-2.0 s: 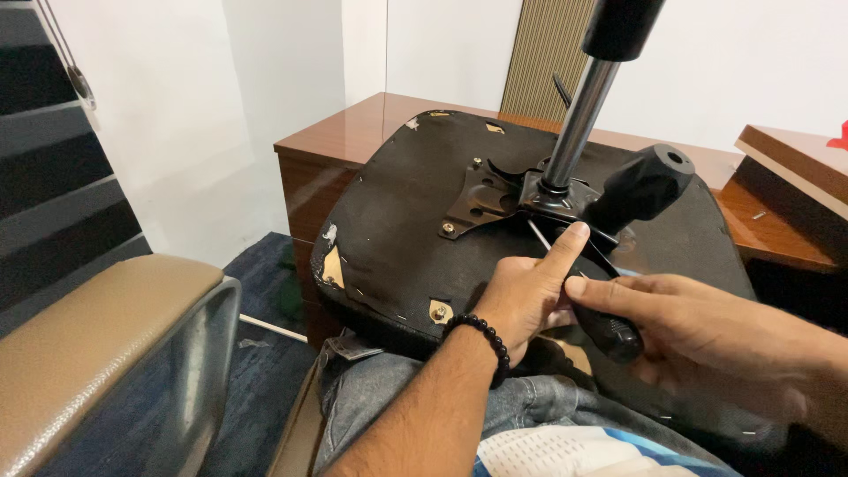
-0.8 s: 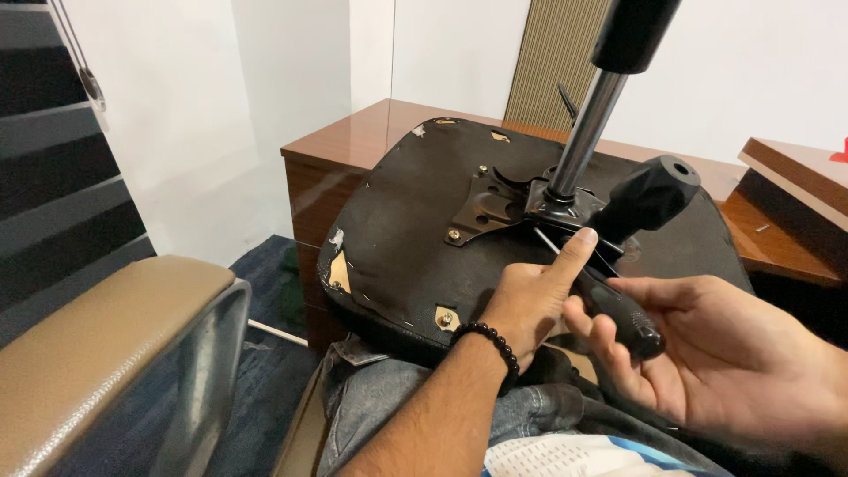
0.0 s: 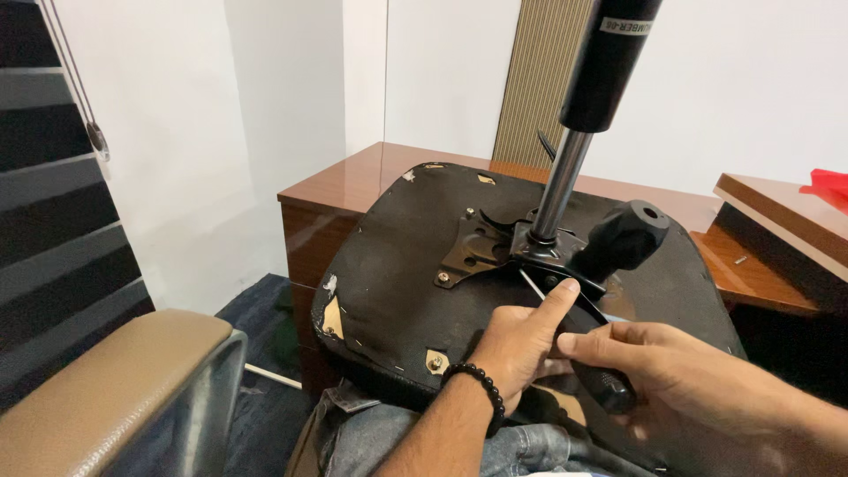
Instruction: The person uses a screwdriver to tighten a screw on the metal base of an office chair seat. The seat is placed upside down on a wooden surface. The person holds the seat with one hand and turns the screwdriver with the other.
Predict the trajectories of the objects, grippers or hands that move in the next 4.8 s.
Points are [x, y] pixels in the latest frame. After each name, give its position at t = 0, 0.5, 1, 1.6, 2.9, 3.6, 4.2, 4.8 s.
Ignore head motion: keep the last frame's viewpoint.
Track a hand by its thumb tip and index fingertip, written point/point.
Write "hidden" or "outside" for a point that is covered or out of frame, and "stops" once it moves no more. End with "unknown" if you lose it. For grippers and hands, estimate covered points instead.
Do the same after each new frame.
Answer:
right hand: [570, 326]/[581, 369] [566, 325]/[566, 383] [587, 328]/[559, 366] [594, 342]/[570, 366] [602, 328]/[579, 364] [606, 333]/[572, 379] [599, 340]/[588, 385] [591, 345]/[592, 401]

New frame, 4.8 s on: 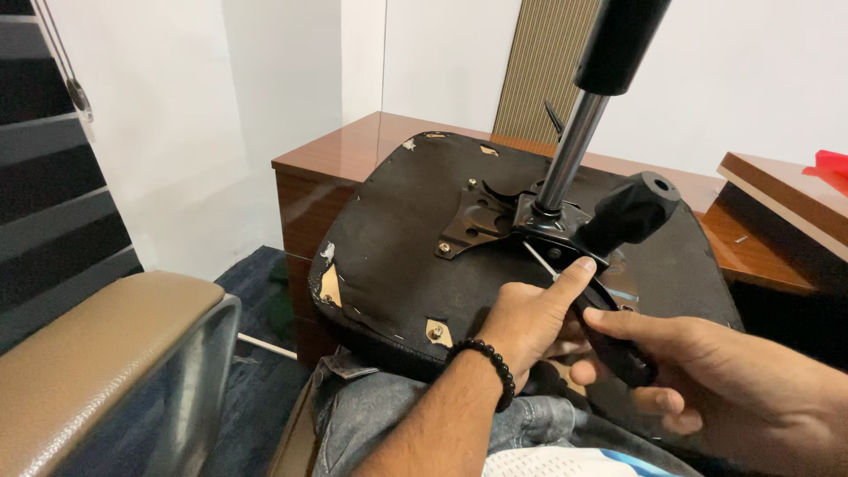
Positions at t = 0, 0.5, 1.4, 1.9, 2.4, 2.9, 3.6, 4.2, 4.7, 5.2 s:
right hand: [599, 319]/[597, 375] [596, 302]/[595, 373] [620, 307]/[590, 346] [618, 317]/[612, 355] [612, 311]/[580, 361] [611, 318]/[603, 358] [610, 307]/[602, 372] [625, 319]/[589, 350] [639, 316]/[607, 333] [619, 316]/[609, 360]

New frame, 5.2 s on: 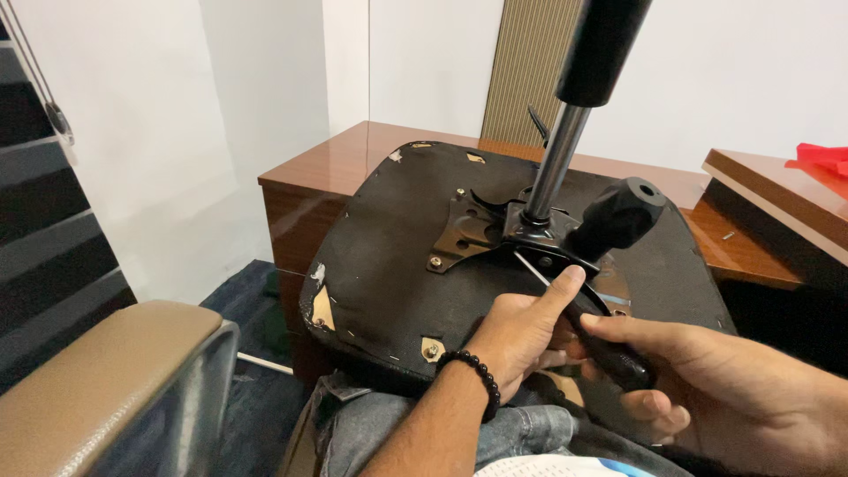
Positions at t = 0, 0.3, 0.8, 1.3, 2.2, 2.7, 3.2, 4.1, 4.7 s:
left hand: [571, 272]/[579, 329] [572, 269]/[583, 318] [573, 266]/[588, 322] [570, 268]/[587, 320] [558, 258]/[579, 310] [561, 266]/[578, 314] [558, 256]/[569, 317] [559, 264]/[574, 316] [562, 270]/[576, 321]
right hand: [608, 326]/[601, 371] [632, 317]/[599, 346] [608, 296]/[579, 351] [601, 306]/[589, 350] [616, 295]/[582, 333] [599, 315]/[598, 358] [600, 318]/[571, 356] [606, 314]/[583, 353] [599, 313]/[575, 366]

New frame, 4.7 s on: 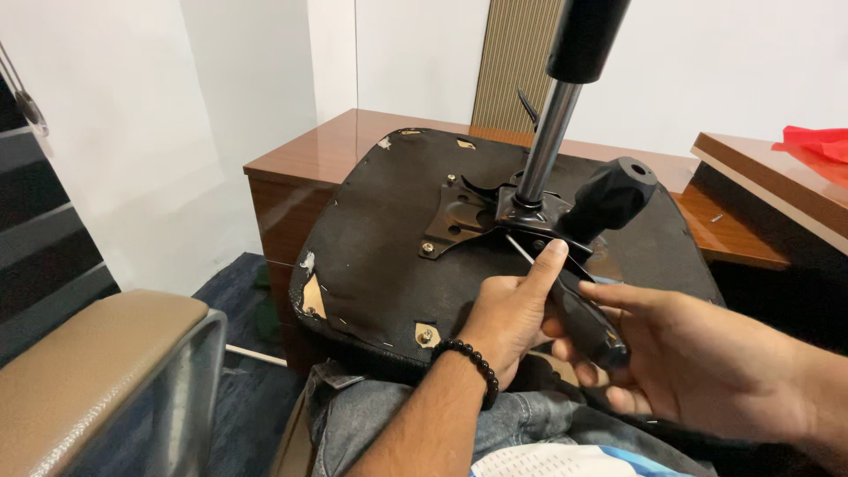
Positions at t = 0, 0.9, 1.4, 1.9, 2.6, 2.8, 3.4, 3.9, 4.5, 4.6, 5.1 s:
right hand: [592, 289]/[567, 343] [602, 292]/[575, 329] [607, 286]/[566, 325] [609, 285]/[577, 316] [573, 285]/[562, 339] [591, 295]/[570, 338] [592, 292]/[571, 337] [596, 300]/[572, 337] [578, 304]/[582, 349] [574, 305]/[575, 349] [585, 306]/[588, 356]

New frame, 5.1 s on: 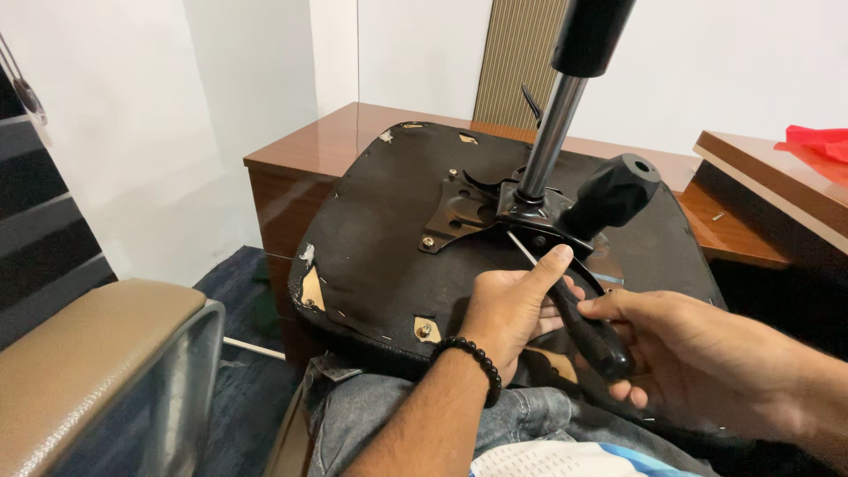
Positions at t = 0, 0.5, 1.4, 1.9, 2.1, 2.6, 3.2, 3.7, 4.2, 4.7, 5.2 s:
right hand: [587, 304]/[589, 354] [562, 286]/[553, 357] [584, 287]/[572, 350] [584, 293]/[571, 334] [600, 292]/[573, 332] [601, 294]/[590, 332] [588, 292]/[583, 340] [583, 296]/[570, 339] [570, 304]/[589, 356] [578, 300]/[564, 333] [571, 302]/[577, 350]

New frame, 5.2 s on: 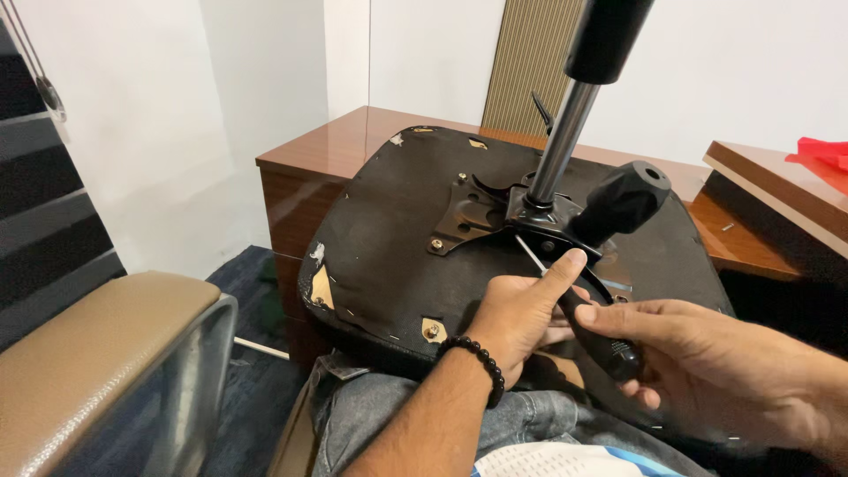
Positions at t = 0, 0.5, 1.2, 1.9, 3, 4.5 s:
right hand: [582, 307]/[587, 355] [593, 298]/[574, 335] [608, 297]/[583, 342] [587, 307]/[590, 361] [590, 313]/[582, 357] [616, 286]/[579, 333]

